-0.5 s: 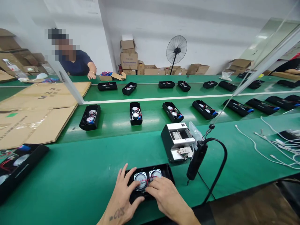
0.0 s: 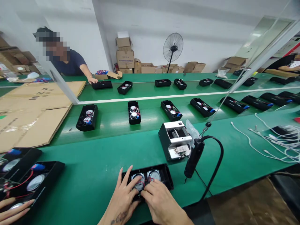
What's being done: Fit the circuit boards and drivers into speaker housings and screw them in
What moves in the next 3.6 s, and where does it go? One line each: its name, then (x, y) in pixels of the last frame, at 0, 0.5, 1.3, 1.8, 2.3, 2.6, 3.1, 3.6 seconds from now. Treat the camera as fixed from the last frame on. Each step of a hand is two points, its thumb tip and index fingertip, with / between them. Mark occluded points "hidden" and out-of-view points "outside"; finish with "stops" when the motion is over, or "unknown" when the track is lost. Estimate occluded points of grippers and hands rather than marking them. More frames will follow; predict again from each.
black speaker housing with two drivers: (147, 181) (147, 172) (145, 167) (147, 175) (146, 180) (146, 178) stops
black corded electric screwdriver: (194, 158) (194, 158) (194, 158) (194, 158) (198, 166) (222, 157) (207, 151) (198, 148)
left hand: (135, 196)/(139, 193) (137, 189)/(138, 185) (139, 177)/(133, 172) (139, 191)/(136, 188) (142, 192)/(136, 194) (141, 189)/(136, 192) (143, 189)/(139, 191) (142, 187)/(140, 190)
right hand: (148, 200)/(141, 197) (146, 185)/(138, 181) (139, 175)/(136, 167) (178, 166)/(182, 157) (182, 164)/(186, 162) (200, 151)/(207, 144) (190, 146)/(196, 143) (182, 149)/(186, 147)

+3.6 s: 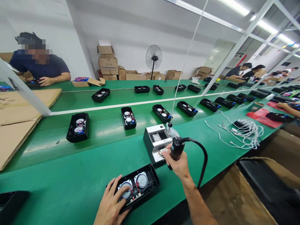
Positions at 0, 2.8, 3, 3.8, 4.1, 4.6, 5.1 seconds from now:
black speaker housing with two drivers: (134, 187) (135, 187) (128, 190) (122, 193) (122, 193) (123, 192) (125, 192)
black corded electric screwdriver: (176, 149) hidden (193, 194) (180, 172) (181, 174) (195, 155) (191, 175)
left hand: (128, 200)/(126, 204) (130, 200)/(133, 196) (122, 206)/(117, 207) (134, 202)/(133, 197) (133, 199)/(133, 199) (135, 196)/(134, 198) (136, 197)/(135, 198)

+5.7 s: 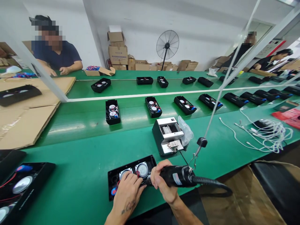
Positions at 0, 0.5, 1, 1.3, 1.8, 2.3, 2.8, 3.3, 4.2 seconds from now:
black corded electric screwdriver: hidden hidden (176, 177) (189, 172) (193, 173) (195, 177) (201, 180) (201, 182) (206, 183)
left hand: (143, 182)/(142, 184) (140, 184)/(143, 188) (143, 184)/(143, 183) (150, 191)/(150, 185) (148, 188)/(150, 188) (150, 190)/(151, 189) (152, 188)/(152, 188) (156, 189)/(155, 188) (156, 190)/(155, 188)

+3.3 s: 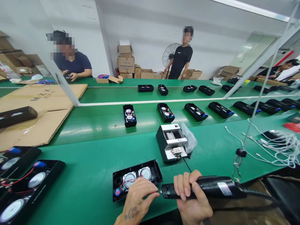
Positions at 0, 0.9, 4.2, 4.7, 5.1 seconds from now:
black speaker housing with two drivers: (27, 191) (27, 191) (47, 197) (103, 190) (127, 182)
black corded electric screwdriver: (204, 188) (210, 190) hidden (187, 152) (187, 152)
left hand: (159, 193)/(159, 193) (160, 194)/(158, 192) (68, 202)/(71, 189) (39, 190)/(45, 184) (100, 179)/(105, 169)
right hand: (195, 181)/(193, 187) (203, 183)/(197, 179) unknown

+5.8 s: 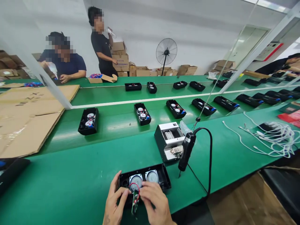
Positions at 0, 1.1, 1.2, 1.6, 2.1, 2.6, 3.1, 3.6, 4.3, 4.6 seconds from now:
black speaker housing with two drivers: (143, 184) (145, 183) (146, 182) (145, 183) (141, 171) (141, 170) (142, 170) (145, 183) stops
black corded electric screwdriver: (187, 151) (187, 151) (187, 151) (187, 151) (187, 151) (187, 151) (187, 151) (186, 150) (218, 153) (192, 148)
left hand: (125, 188)/(130, 195) (133, 197)/(136, 192) (134, 197)/(136, 195) (134, 199)/(138, 193) (136, 178)/(130, 175) (136, 181)/(128, 172) (138, 180)/(131, 175) (140, 198)/(134, 197) (140, 193)/(137, 196) (140, 193)/(137, 196)
right hand: (144, 193)/(140, 195) (146, 193)/(141, 198) (146, 193)/(140, 199) (144, 202)/(141, 201) (139, 178)/(134, 168) (136, 181)/(135, 169) (137, 179)/(134, 170) (185, 151)/(191, 145) (196, 145)/(203, 142) (178, 149)/(182, 145)

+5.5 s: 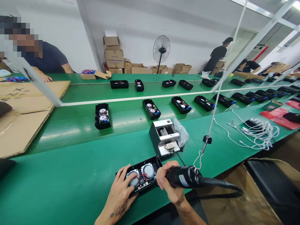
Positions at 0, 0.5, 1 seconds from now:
black corded electric screwdriver: (180, 177) (187, 174) (194, 170)

